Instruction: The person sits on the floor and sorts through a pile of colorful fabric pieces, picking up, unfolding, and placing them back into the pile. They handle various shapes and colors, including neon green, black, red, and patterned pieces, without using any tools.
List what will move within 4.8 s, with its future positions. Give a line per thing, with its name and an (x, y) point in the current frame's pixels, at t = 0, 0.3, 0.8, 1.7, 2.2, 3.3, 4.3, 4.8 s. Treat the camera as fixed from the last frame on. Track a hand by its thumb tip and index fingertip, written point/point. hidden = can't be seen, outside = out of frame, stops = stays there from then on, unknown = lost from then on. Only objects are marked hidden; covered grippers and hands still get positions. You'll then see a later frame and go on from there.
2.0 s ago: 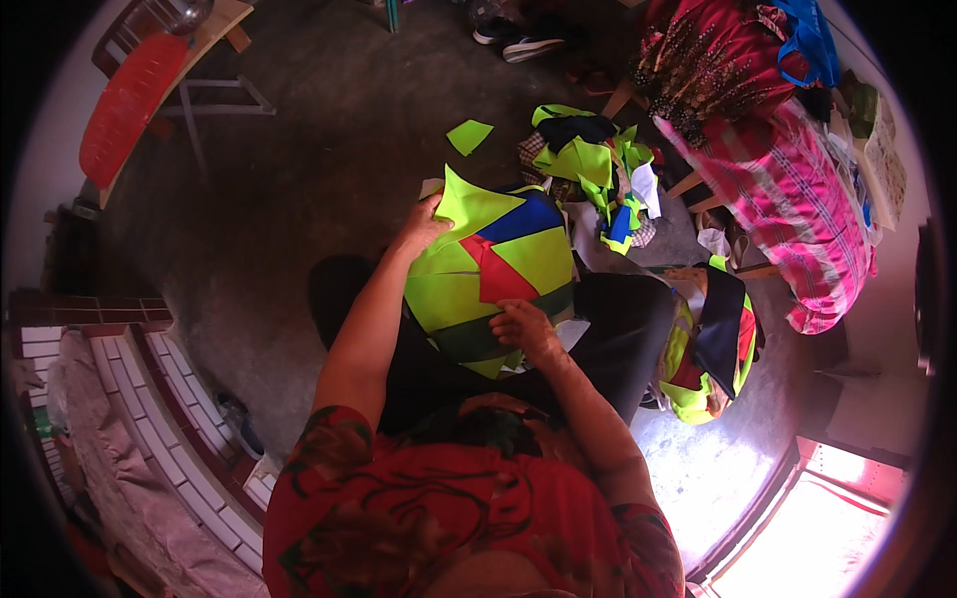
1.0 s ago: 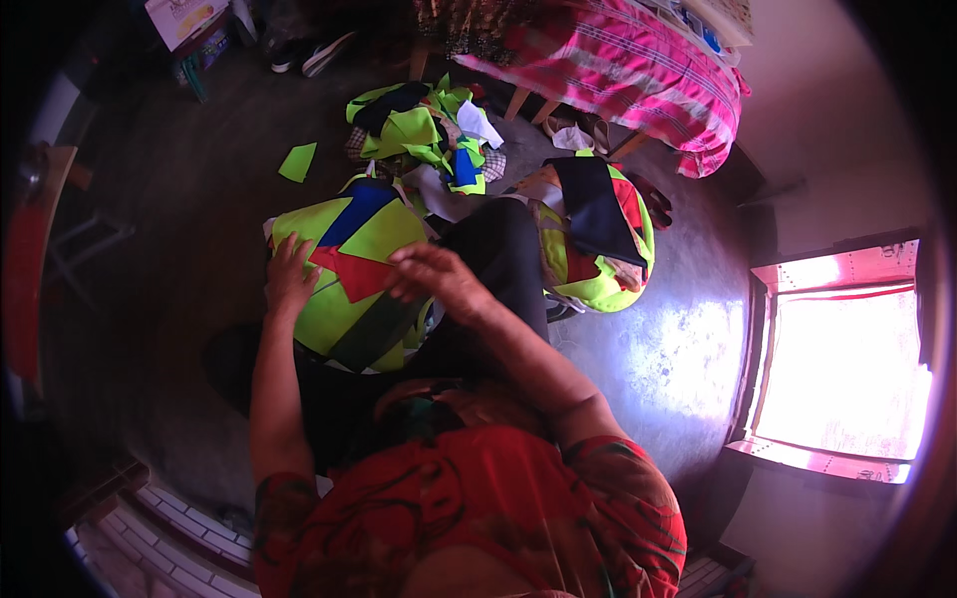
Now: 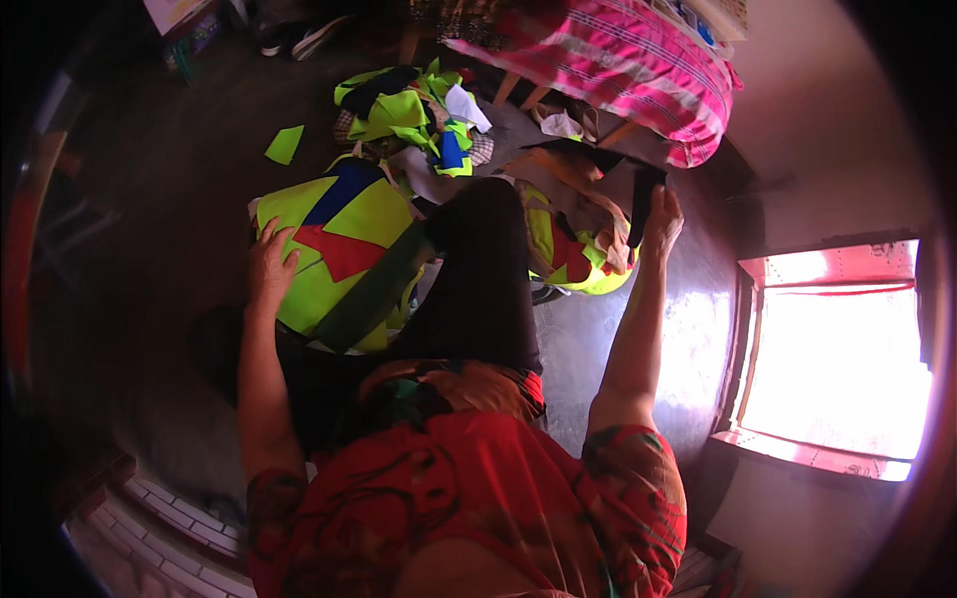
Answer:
black fabric piece: (628, 167) (683, 146) (463, 124) (348, 262) (329, 273) (326, 265) (314, 234) (317, 234)
small grey fabric piece: hidden hidden (465, 143) (353, 258) (360, 244) (370, 234) (352, 196) (349, 187)
left hand: (294, 253)/(290, 229) (294, 250)/(291, 226) (318, 252)/(297, 219) (347, 274)/(337, 251) (305, 279)/(300, 264) (286, 268)/(279, 262) (276, 266)/(273, 252) (287, 271)/(279, 259)
right hand: (656, 186)/(653, 193) (719, 147)/(705, 146) (495, 73)/(478, 79) (362, 205)/(355, 217) (381, 207)/(390, 191) (398, 192)/(406, 192) (343, 228)/(344, 202) (350, 203)/(356, 198)

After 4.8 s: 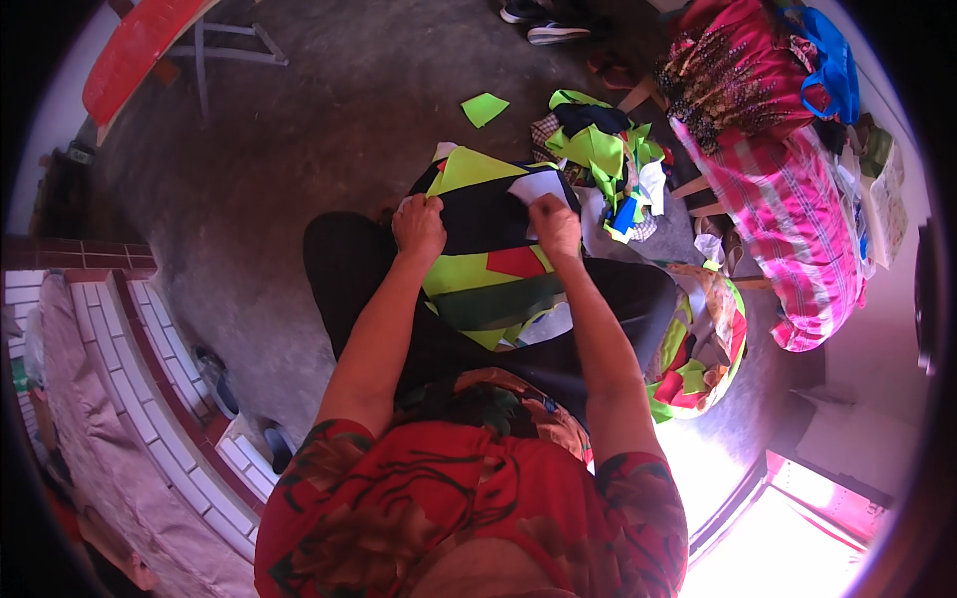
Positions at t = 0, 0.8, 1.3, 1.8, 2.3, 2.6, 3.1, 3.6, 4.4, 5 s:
black fabric piece: (489, 214) (509, 214) (529, 206) stops
small grey fabric piece: (538, 193) (547, 266) (541, 260) (536, 250) (559, 253) stops
orange floral fabric piece: (712, 299) (712, 299) (712, 299) (712, 299) (712, 299) (712, 299) (719, 308) (762, 248) (491, 248) (480, 244)
left hand: (435, 223)/(437, 209) (436, 224)/(432, 209) (439, 225)/(433, 208) (434, 223)/(431, 205) (427, 222)/(423, 205) (432, 221)/(428, 203) (426, 217)/(422, 199) (466, 223)/(465, 208) (445, 222)/(453, 215) (403, 196)/(382, 182)
right hand: (532, 207)/(539, 206) (576, 244)/(568, 244) (562, 251)/(577, 244) (532, 258)/(539, 235) (558, 257)/(576, 226) (715, 302)/(728, 296) (731, 335)/(728, 342) (772, 280)/(778, 271) (517, 259)/(526, 238) (543, 251)/(545, 243)

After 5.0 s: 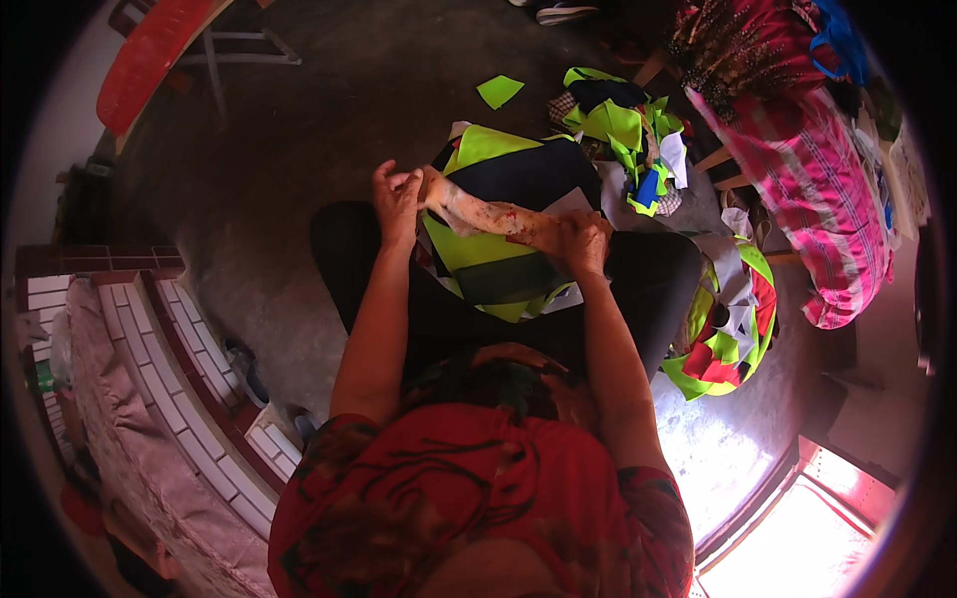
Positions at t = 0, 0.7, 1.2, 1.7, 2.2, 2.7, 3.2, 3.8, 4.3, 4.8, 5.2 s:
orange floral fabric piece: (501, 218) (514, 205) (518, 204) (512, 191) (510, 191) (497, 215) (498, 204) (506, 207) (511, 238) (542, 237) (583, 258)
left hand: (420, 174)/(399, 162) (476, 210)/(480, 182) (495, 219)/(492, 196) (463, 190)/(461, 184) (449, 185)/(444, 176) (465, 192)/(460, 180) (460, 186)/(465, 180) (433, 215)/(444, 195) (423, 252)/(439, 251) (464, 259)/(475, 250) (467, 257)/(476, 249)
right hand: (565, 224)/(567, 216) (578, 218)/(583, 211) (592, 204)/(596, 201) (603, 198)/(610, 194) (601, 182)/(601, 179) (573, 225)/(576, 219) (582, 221)/(586, 218) (576, 253)/(581, 250) (556, 281)/(561, 278) (528, 274)/(534, 269) (560, 266)/(556, 257)

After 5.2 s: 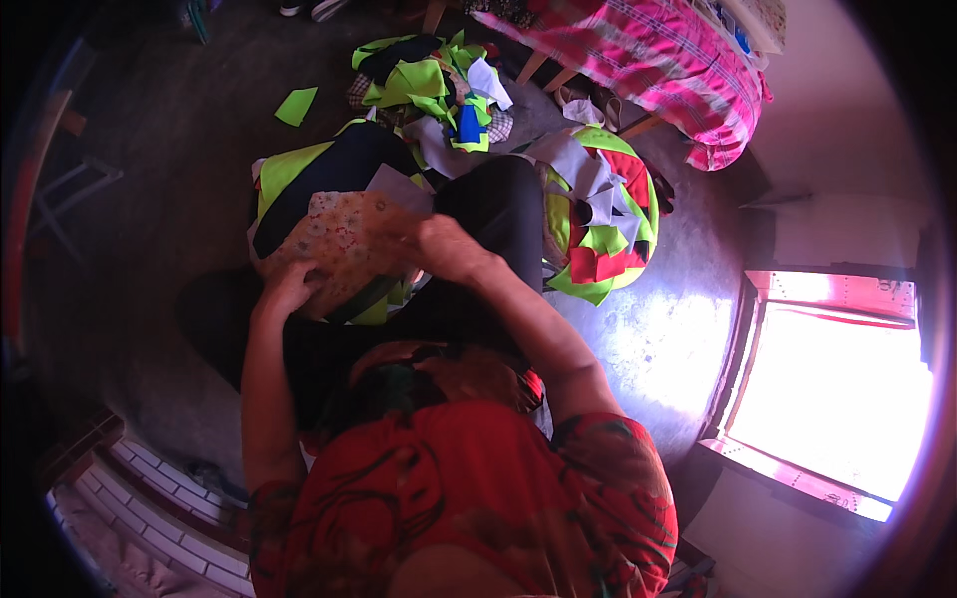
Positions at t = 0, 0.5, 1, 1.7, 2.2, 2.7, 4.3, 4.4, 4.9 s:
long light grey fabric strip: (583, 172) (583, 170) (625, 168) (485, 94) (333, 273) (356, 262) (410, 176) (413, 177) (436, 198)
left hand: (318, 284)/(324, 271) (320, 280)/(322, 270) (322, 280)/(321, 270) (338, 253)/(323, 220) (347, 219)/(350, 196) (264, 284)/(258, 267) (334, 272)/(321, 255) (362, 271)/(346, 241) (363, 283)/(362, 270)
right hand: (393, 250)/(388, 243) (592, 213)/(611, 210) (670, 183)/(687, 166) (573, 70)/(555, 46) (371, 393)/(356, 399) (541, 176)/(504, 170) (529, 89)/(509, 78) (532, 89)/(513, 80) (610, 98)/(589, 79)

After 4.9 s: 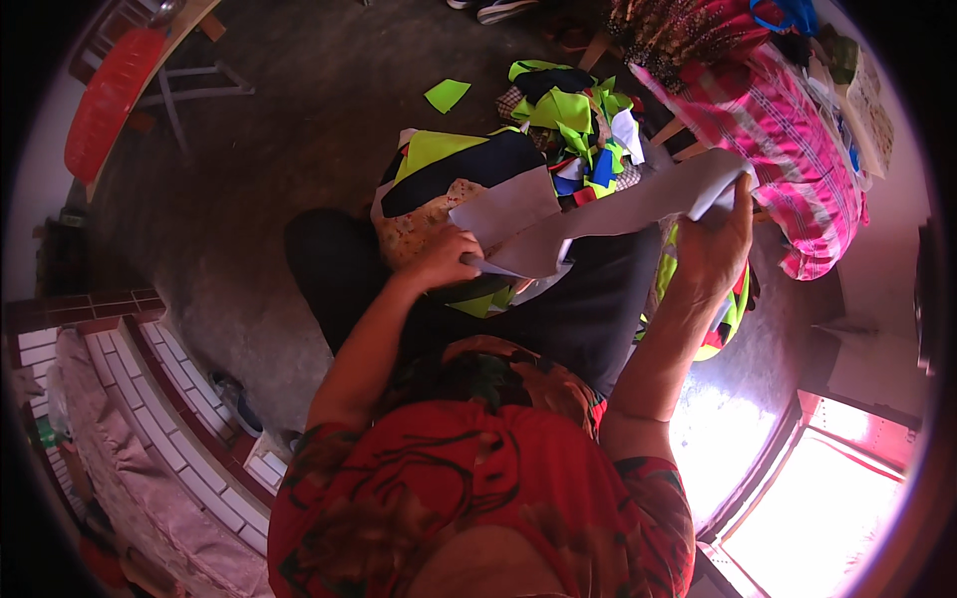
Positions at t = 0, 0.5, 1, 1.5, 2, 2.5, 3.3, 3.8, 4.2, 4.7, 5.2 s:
long light grey fabric strip: (576, 221) (501, 209) (476, 214) (469, 224) (427, 263) (376, 292) (425, 271) (393, 293) (390, 295) (404, 294) (404, 283)
left hand: (472, 275)/(476, 263) (414, 272)/(423, 254) (427, 230)/(424, 229) (399, 223)/(423, 210) (315, 305)/(341, 294) (252, 335)/(262, 319) (424, 281)/(418, 266) (324, 281)/(323, 284) (316, 276)/(301, 264) (394, 269)/(375, 249) (397, 239)/(383, 234)
right hand: (744, 183)/(731, 162) (650, 138)/(644, 131) (505, 225)/(491, 234) (488, 232)/(448, 251) (496, 227)/(490, 206) (470, 254)/(456, 239) (458, 264)/(453, 253) (457, 260)/(452, 249) (467, 250)/(459, 239) (471, 249)/(469, 235) (466, 253)/(468, 236)

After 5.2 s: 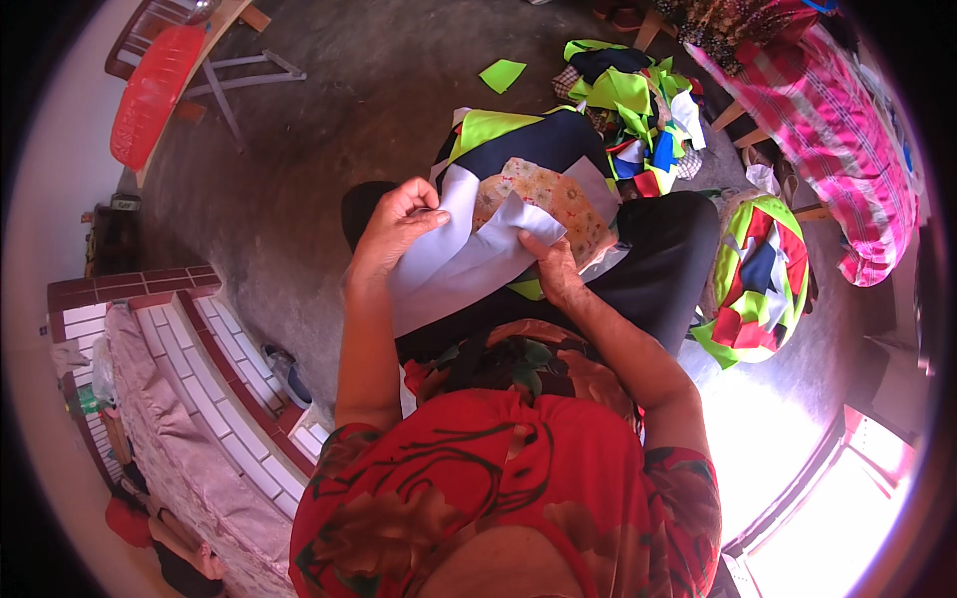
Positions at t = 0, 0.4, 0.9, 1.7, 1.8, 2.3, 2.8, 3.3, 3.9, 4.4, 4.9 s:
long light grey fabric strip: (456, 262) (483, 271) (481, 253) (492, 240) (495, 234) (568, 215) (598, 186) (582, 55) (551, 82) (521, 147) (529, 143)
left hand: (448, 218)/(433, 212) (496, 250)/(502, 228) (485, 231)/(488, 210) (479, 256)/(474, 215) (461, 255)/(458, 215) (426, 273)/(431, 245) (473, 243)/(470, 225) (498, 176)/(528, 190) (421, 129)/(407, 115) (415, 136)/(408, 119) (428, 160)/(421, 140)
right hand: (521, 234)/(524, 216) (522, 237)/(509, 222) (522, 245)/(507, 218) (553, 194)/(544, 181) (572, 177)/(565, 163) (677, 162)/(668, 147) (677, 145)/(669, 120) (688, 14)/outside (699, 43)/(680, 25) (634, 142)/(629, 140) (620, 171)/(634, 161)

